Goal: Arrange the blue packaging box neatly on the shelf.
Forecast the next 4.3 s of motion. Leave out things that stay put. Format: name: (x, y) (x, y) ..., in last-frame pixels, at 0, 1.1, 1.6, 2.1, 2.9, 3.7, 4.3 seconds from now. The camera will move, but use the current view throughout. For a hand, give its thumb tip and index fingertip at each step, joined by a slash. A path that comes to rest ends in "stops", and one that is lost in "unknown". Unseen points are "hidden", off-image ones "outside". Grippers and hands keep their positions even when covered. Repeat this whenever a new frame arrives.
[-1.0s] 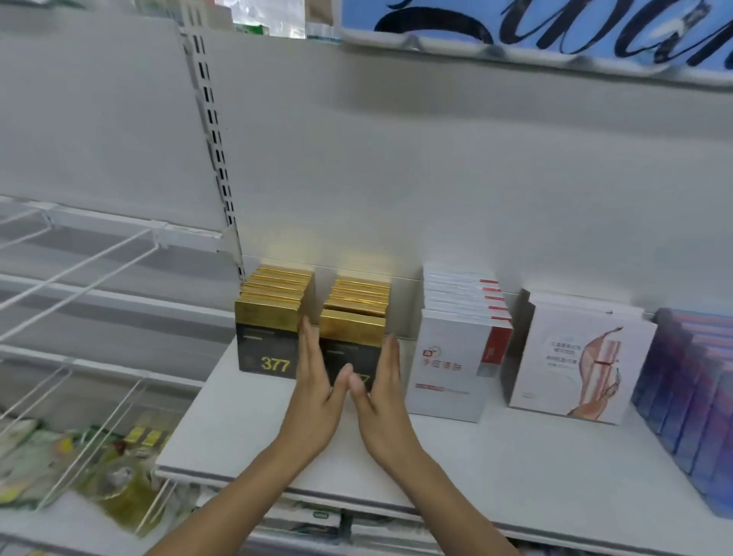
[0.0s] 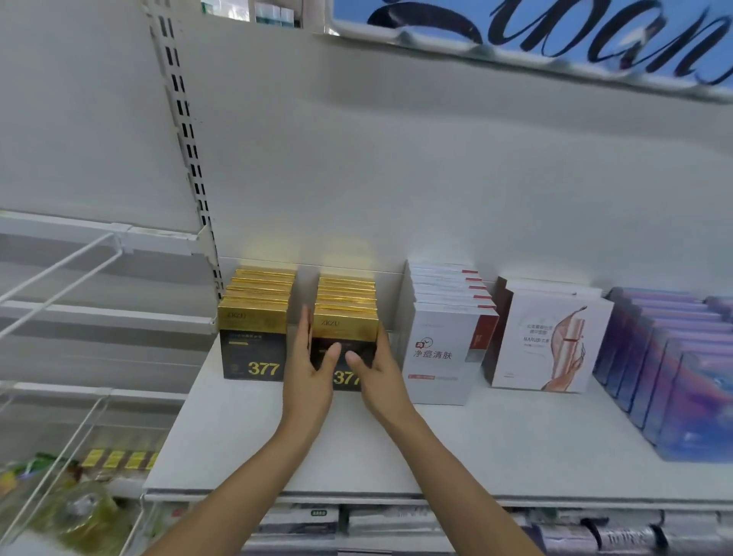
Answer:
row of black and gold 377 boxes: (345, 332) (447, 354) stops
row of blue SYRINX boxes: (681, 376) outside (717, 373) (699, 369) (705, 373) stops
row of blue SYRINX boxes: (722, 307) (722, 307) (722, 307) (722, 307) (722, 307) outside outside
left hand: (337, 340)/(311, 303) outside/(675, 355) (696, 416)/(660, 358) (676, 394)/(643, 350) outside outside outside
right hand: (347, 346)/(359, 314) outside (697, 424)/(715, 372) (722, 391)/(692, 361) outside outside outside

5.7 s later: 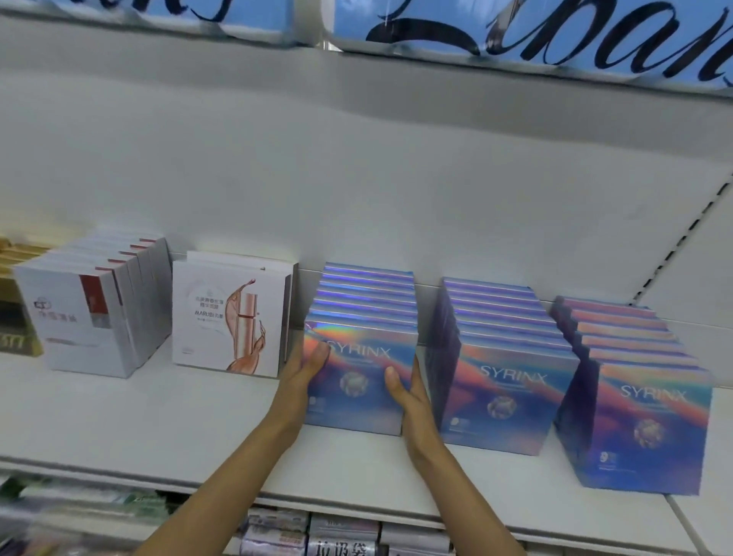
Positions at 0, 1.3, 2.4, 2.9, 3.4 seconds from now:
row of blue SYRINX boxes: (636, 401) (636, 401) (633, 384) (631, 386) (657, 395)
left hand: (334, 346)/(334, 339) (493, 470)/(539, 437) (618, 412)/(598, 376) (608, 382)/(597, 368) (663, 412)/(623, 368)
right hand: (379, 367)/(400, 337) (572, 466)/(606, 407) (652, 424)/(647, 388) (661, 399)/(637, 385) (671, 417)/(662, 385)

